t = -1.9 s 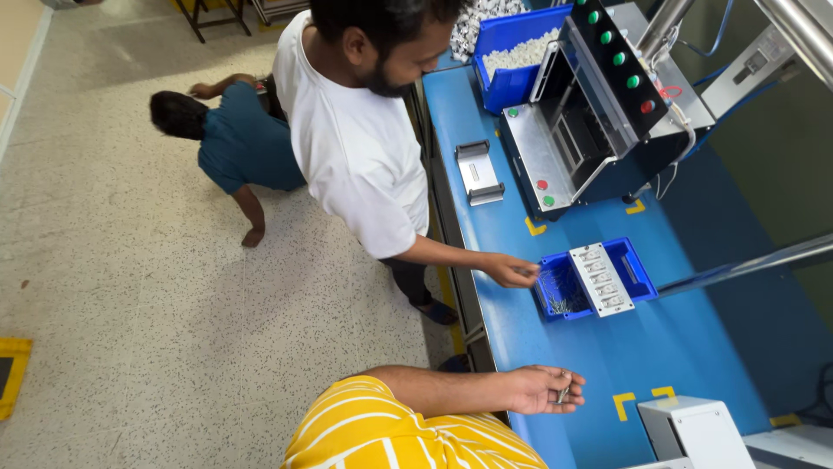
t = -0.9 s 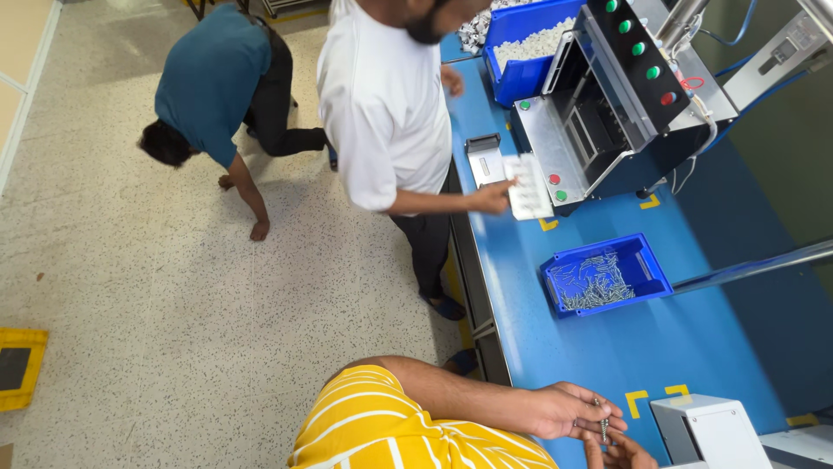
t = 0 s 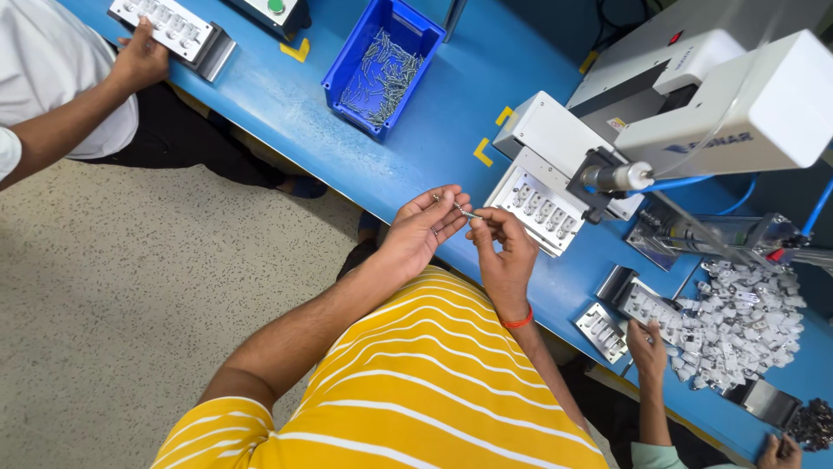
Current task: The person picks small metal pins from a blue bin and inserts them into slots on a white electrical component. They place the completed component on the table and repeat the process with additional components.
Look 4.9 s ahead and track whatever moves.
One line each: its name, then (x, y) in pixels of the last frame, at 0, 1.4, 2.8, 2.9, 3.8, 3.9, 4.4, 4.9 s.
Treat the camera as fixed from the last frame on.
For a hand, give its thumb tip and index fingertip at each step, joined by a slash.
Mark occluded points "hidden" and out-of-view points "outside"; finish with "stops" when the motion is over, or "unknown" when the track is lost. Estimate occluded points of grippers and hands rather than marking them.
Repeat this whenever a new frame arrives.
bunch of small metal pins: (445, 202) (438, 207) (431, 201) (425, 198) (458, 204) (454, 205) (455, 219) (454, 218)
small metal pin: (470, 215) (459, 199) hidden hidden hidden hidden (479, 225) (544, 215)
left hand: (446, 196)/(456, 191) (428, 180)/(459, 179) (430, 194)/(439, 185) (433, 198)/(442, 184) (465, 207)/(471, 202) (465, 209)/(470, 204) (460, 220)/(465, 224) (464, 218)/(470, 218)
right hand: (473, 221)/(477, 212) (461, 207)/(469, 199) (447, 162)/(454, 148) (440, 158)/(451, 141) (472, 199)/(476, 192) (472, 208)/(475, 201) (486, 228)/(487, 222) (546, 217)/(551, 214)

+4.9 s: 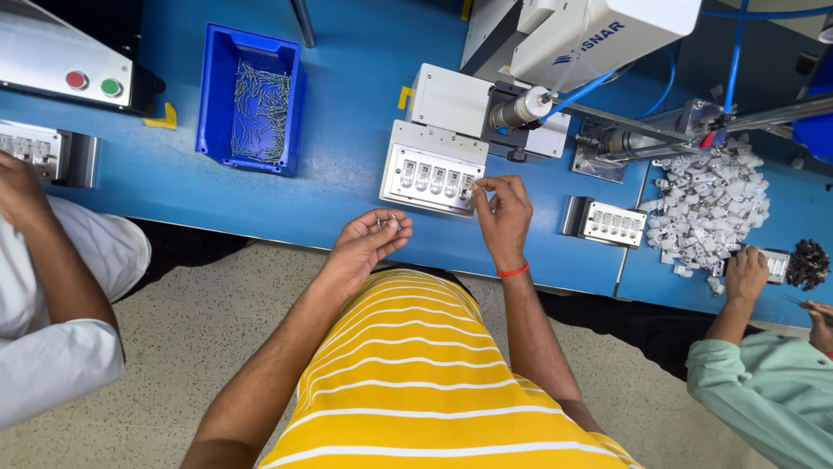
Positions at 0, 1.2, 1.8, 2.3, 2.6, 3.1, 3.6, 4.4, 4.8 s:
bunch of small metal pins: (385, 224) (393, 237) (388, 233) (387, 227) (384, 224) (386, 232) (386, 234) (404, 228) (401, 232)
small metal pin: (474, 188) (413, 233) (418, 230) (414, 221) (413, 217) (419, 226) (416, 229) (433, 225) (439, 216)
left hand: (394, 222)/(402, 217) (414, 237)/(416, 235) (414, 235)/(416, 230) (412, 230)/(414, 219) (408, 225)/(410, 215) (415, 234)/(416, 223) (417, 237)/(419, 223) (429, 230)/(433, 213) (419, 230)/(424, 215)
right hand: (476, 189)/(480, 184) (418, 239)/(411, 226) (421, 236)/(420, 222) (399, 273)/(402, 248) (424, 240)/(427, 224) (423, 229)/(428, 224) (422, 229)/(427, 225) (431, 234)/(432, 221) (428, 239)/(424, 225)

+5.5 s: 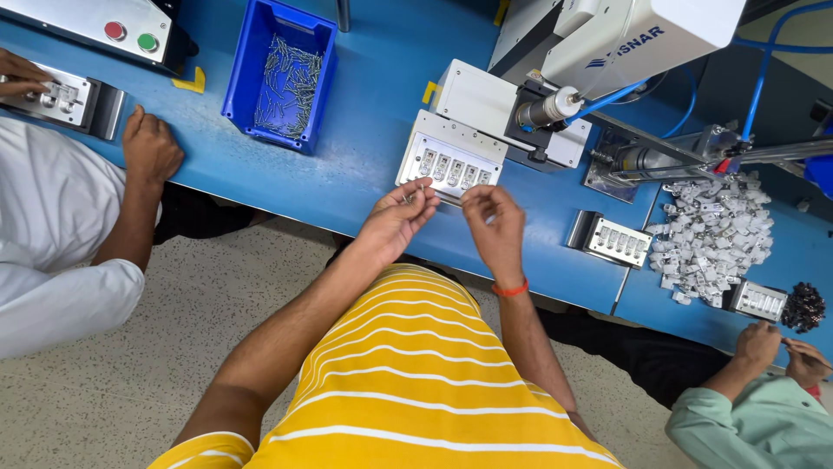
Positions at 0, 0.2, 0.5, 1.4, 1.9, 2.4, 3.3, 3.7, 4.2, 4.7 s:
bunch of small metal pins: (405, 199) (398, 201) (392, 210) (409, 219) (413, 211) (418, 210) (413, 196) (414, 202) (414, 206) (412, 190)
small metal pin: (466, 199) (488, 180) (479, 174) (473, 170) (464, 172) hidden hidden hidden hidden hidden
left hand: (423, 194)/(431, 183) (414, 197)/(422, 189) (408, 205)/(416, 200) (420, 210)/(433, 205) (418, 212)/(431, 194) (423, 215)/(436, 192) (420, 212)/(426, 210) (422, 206)/(429, 204) (426, 206)/(433, 201) (414, 188)/(420, 178)
right hand: (464, 199)/(467, 195) (483, 182)/(487, 180) (479, 178)/(482, 175) (474, 178)/(476, 172) (459, 176)/(461, 166) (426, 218)/(425, 205) (434, 202)/(429, 204) (436, 198)/(434, 207) (438, 195)/(441, 206) (414, 202)/(422, 190)

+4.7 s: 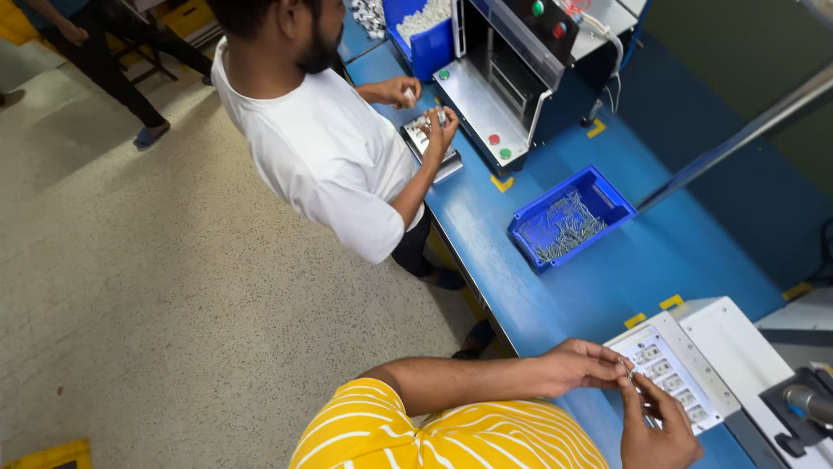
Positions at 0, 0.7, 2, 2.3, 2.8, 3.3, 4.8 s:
white five-slot fixture plate: (668, 380) (668, 380) (668, 380) (668, 380) (668, 380) (676, 397) (561, 241)
left hand: (617, 366)/(625, 363) (625, 377)/(634, 381) (618, 391)/(625, 381) (620, 408)/(625, 398) (573, 356)/(582, 350) (575, 344)/(582, 332) (481, 318)/(484, 313)
right hand: (623, 377)/(637, 373) (659, 387)/(666, 380) (641, 389)/(649, 374) (631, 398)/(634, 391) (664, 392)/(676, 391) (665, 375)/(675, 372) (542, 259)/(574, 235)

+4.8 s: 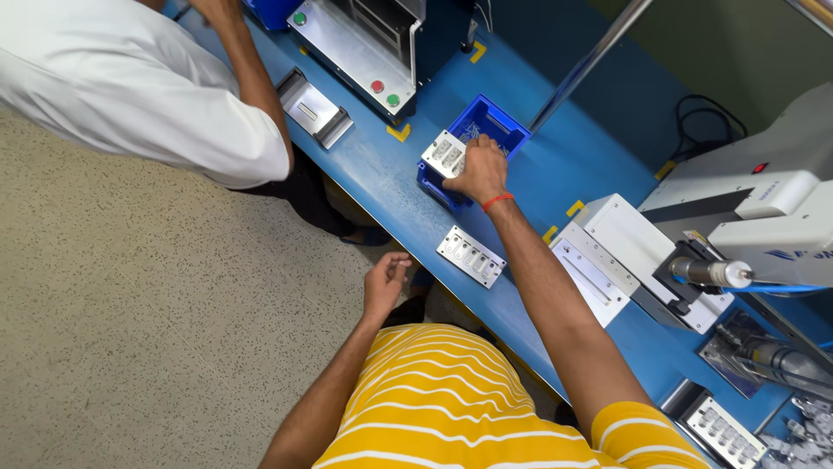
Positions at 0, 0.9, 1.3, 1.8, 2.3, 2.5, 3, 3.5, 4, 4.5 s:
white five-slot fixture plate: (462, 163) (286, 71) stops
white five-slot fixture plate: (471, 257) (515, 282) (678, 430) (663, 444) stops
white five-slot fixture plate: (725, 434) (725, 434) (725, 434) (705, 400) (632, 322) (582, 268) (570, 260) stops
left hand: (404, 262)/(407, 256) (455, 265)/(459, 260) (477, 267)/(480, 261) (489, 273)/(491, 267) (514, 257)/(503, 240) (524, 252)/(513, 241) (528, 251)/(515, 241) (490, 266)/(484, 252) (456, 252)/(454, 242) (444, 151)/(442, 136)
right hand: (449, 186)/(473, 153) (502, 306)/(507, 282) (670, 448)/(673, 429) (675, 411)/(698, 379) (605, 346)/(635, 304) (566, 296)/(596, 256) (548, 287)/(585, 241) (689, 256)/(711, 247) (697, 246)/(711, 234) (534, 339)/(579, 321)

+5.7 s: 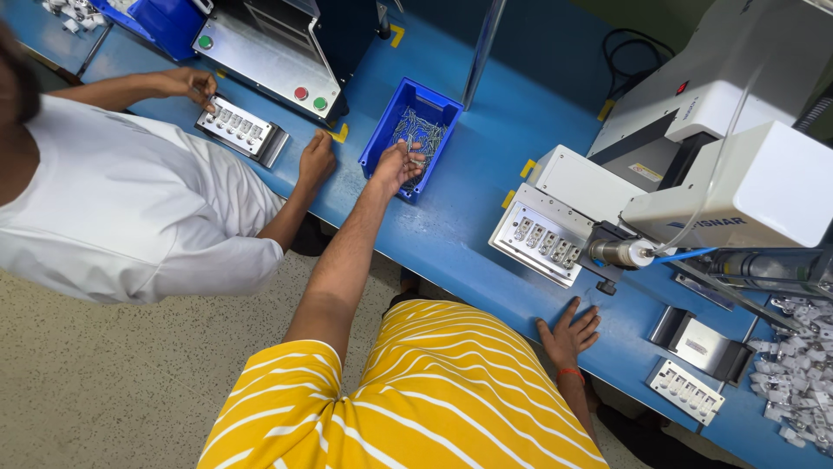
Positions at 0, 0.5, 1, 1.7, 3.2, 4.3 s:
bunch of small metal pins: (409, 151) (403, 156) (400, 160) (406, 152) (386, 161) (518, 297)
left hand: (402, 140)/(419, 147) (401, 144)/(409, 144) (397, 148)/(411, 143) (399, 130)/(414, 133) (394, 149)/(386, 147) (521, 304)/(518, 303)
right hand: (533, 314)/(579, 292) (534, 315)/(579, 292) (533, 314)/(578, 293) (533, 311)/(580, 290) (530, 316)/(571, 296) (537, 301)/(537, 292)

